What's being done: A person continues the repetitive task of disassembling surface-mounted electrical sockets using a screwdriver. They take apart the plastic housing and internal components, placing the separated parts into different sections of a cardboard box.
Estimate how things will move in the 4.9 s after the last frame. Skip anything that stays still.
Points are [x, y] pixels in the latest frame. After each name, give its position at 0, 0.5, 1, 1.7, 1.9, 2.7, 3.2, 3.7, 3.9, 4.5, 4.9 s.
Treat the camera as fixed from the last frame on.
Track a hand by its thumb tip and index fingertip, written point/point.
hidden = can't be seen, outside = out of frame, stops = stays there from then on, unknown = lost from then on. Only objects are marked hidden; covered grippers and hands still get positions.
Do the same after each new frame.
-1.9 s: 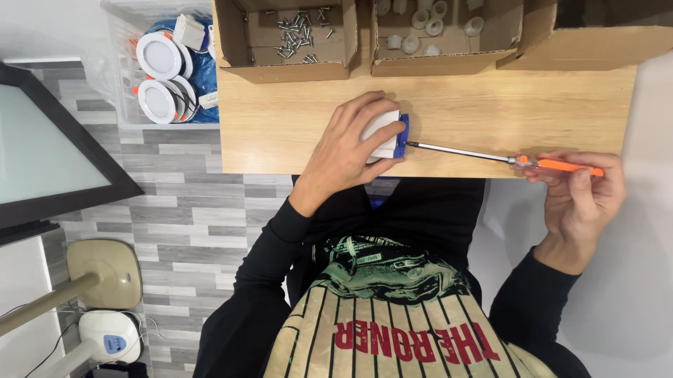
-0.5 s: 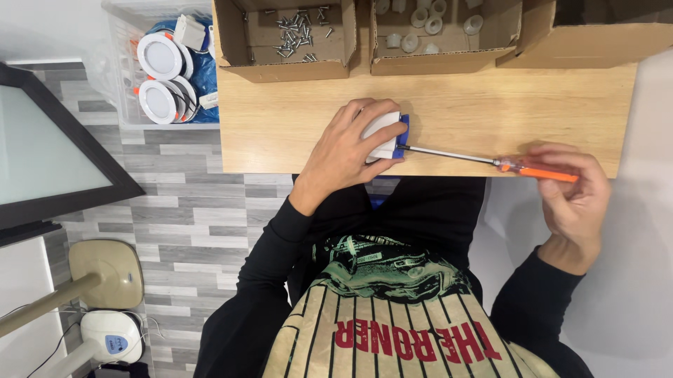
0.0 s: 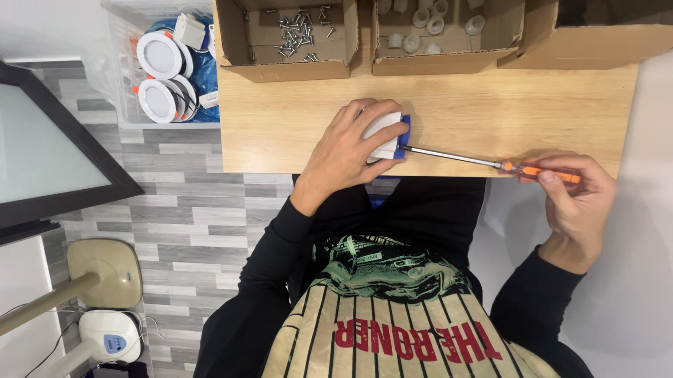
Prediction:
right hand: [542, 172]/[543, 165] [547, 155]/[535, 166] [531, 179]/[554, 167] [533, 175]/[549, 170] [530, 180]/[553, 162] [528, 179]/[550, 171] [538, 173]/[537, 164] [542, 186]/[546, 157] [546, 158]/[532, 164] [525, 183]/[553, 164] [534, 168]/[537, 162]

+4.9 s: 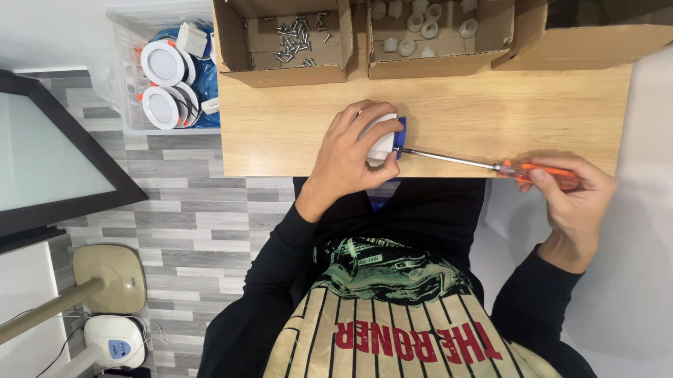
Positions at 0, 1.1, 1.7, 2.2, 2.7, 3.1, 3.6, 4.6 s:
orange-handled screwdriver: [492, 167] [507, 166] [515, 162] [510, 163] [516, 164] [508, 164] [506, 163] [502, 162]
left hand: [394, 151]/[399, 127] [406, 145]/[403, 145] [326, 69]/[307, 68] [408, 157]/[393, 116] [409, 153]/[401, 134] [408, 155]/[407, 138] [408, 154]/[406, 137] [405, 156]/[412, 138]
right hand: [531, 168]/[534, 162] [545, 188]/[562, 175] [559, 183]/[571, 174] [574, 172]/[582, 164] [587, 173]/[590, 169] [577, 177]/[582, 167] [574, 172]/[577, 164] [568, 163]/[565, 161]

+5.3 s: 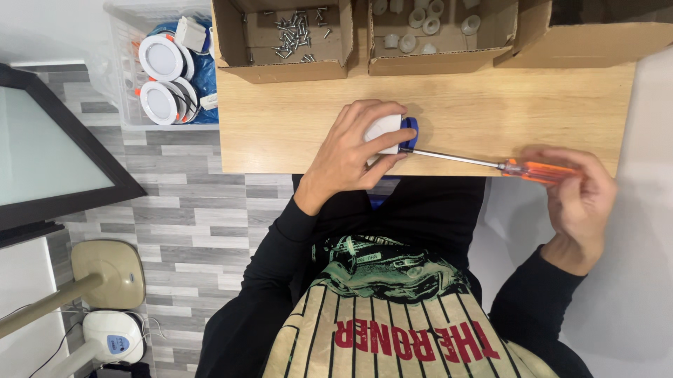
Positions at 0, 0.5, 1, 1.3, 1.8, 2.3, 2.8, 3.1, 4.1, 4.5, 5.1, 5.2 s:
right hand: [568, 173]/[545, 155] [545, 175]/[549, 168] [551, 157]/[534, 160] [542, 177]/[549, 163] [548, 163]/[535, 165] [526, 180]/[550, 165] [540, 170]/[542, 162] [540, 179]/[549, 160] [558, 158]/[537, 160] [542, 179]/[556, 166] [542, 168]/[546, 160] [540, 173]/[551, 162]

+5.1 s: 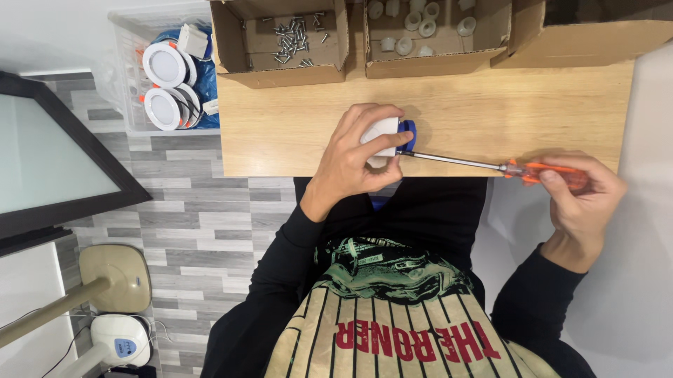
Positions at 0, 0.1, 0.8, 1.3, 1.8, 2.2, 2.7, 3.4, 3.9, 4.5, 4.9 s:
orange-handled screwdriver: [498, 167] [499, 166] [499, 167] [510, 171] [522, 169] [522, 167] [522, 153] [518, 158] [507, 161] [502, 161] [498, 162]
small silver screw: [399, 152] [399, 152] [400, 152] [406, 153] [363, 98] [317, 40] hidden hidden hidden hidden hidden
left hand: [394, 152]/[408, 138] [396, 151]/[408, 137] [396, 150]/[409, 137] [410, 152]/[410, 129] [392, 137]/[388, 135] [314, 39]/[308, 44] [398, 151]/[386, 105] [405, 160]/[399, 129] [405, 158]/[404, 142] [404, 159]/[408, 144] [403, 158]/[412, 143]
right hand: [541, 169]/[545, 160] [539, 174]/[550, 163] [547, 171]/[547, 165] [559, 186]/[568, 176] [577, 189]/[582, 178] [577, 188]/[583, 178] [591, 174]/[590, 164] [600, 165]/[591, 161] [584, 166]/[577, 162] [577, 165]/[571, 161] [566, 161]/[553, 157]

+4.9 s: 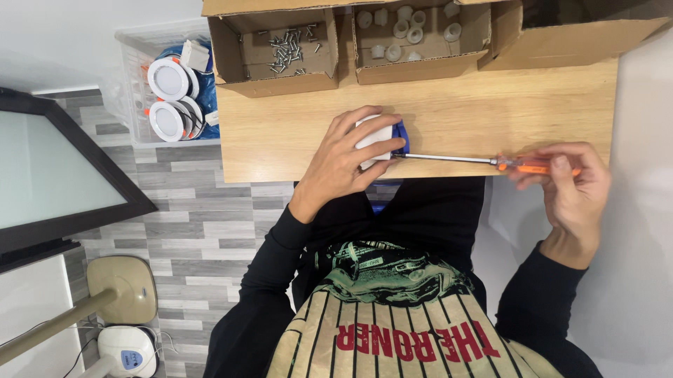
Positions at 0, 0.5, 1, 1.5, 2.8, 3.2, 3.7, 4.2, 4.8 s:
orange-handled screwdriver: [490, 161] [485, 165] [485, 166] [489, 162] [480, 172] stops
white socket with blue cap: [381, 140] [380, 140] [380, 140] [381, 142] [376, 156] stops
left hand: [396, 158]/[403, 144] [393, 158]/[404, 144] [394, 158]/[403, 143] [390, 159]/[404, 143] [392, 169]/[400, 154] stops
right hand: [556, 156]/[543, 154] [528, 174]/[532, 165] [539, 155]/[524, 162] [525, 180]/[544, 170] [524, 176]/[521, 171] [517, 193]/[537, 177] [520, 182]/[525, 174] [534, 165]/[518, 169] [523, 188]/[533, 173]

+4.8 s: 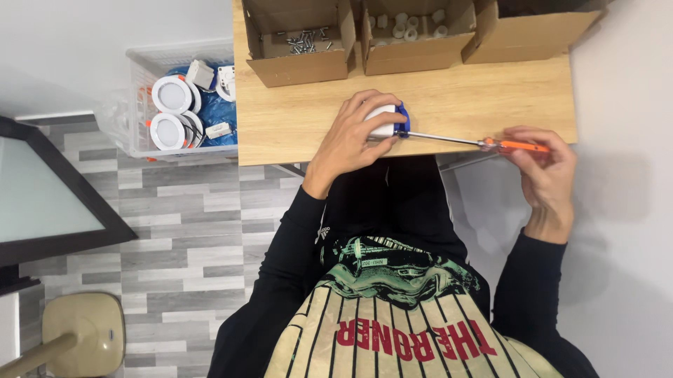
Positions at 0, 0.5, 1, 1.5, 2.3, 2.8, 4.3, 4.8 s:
orange-handled screwdriver: [477, 143] [477, 138] [477, 141] [480, 132] [482, 137] [494, 149] [494, 99] [469, 99]
white socket with blue cap: [386, 121] [387, 126] [388, 118] [391, 112] [391, 105] [376, 110] [399, 99] [382, 101]
small silver screw: hidden hidden [399, 131] [402, 126] [403, 121] [393, 125] [330, 16] hidden
left hand: [397, 138]/[404, 123] [397, 141]/[404, 127] [396, 135]/[403, 121] [399, 128]/[404, 116] [401, 122]/[405, 111] [395, 129]/[392, 115] [330, 18]/[328, 20] [399, 118]/[388, 87]
right hand: [512, 151]/[518, 138] [508, 145]/[516, 137] [513, 136]/[514, 136] [526, 121]/[510, 121] [529, 115]/[517, 118] [548, 143]/[546, 142] [539, 95]/[541, 91] [482, 110]/[500, 95]

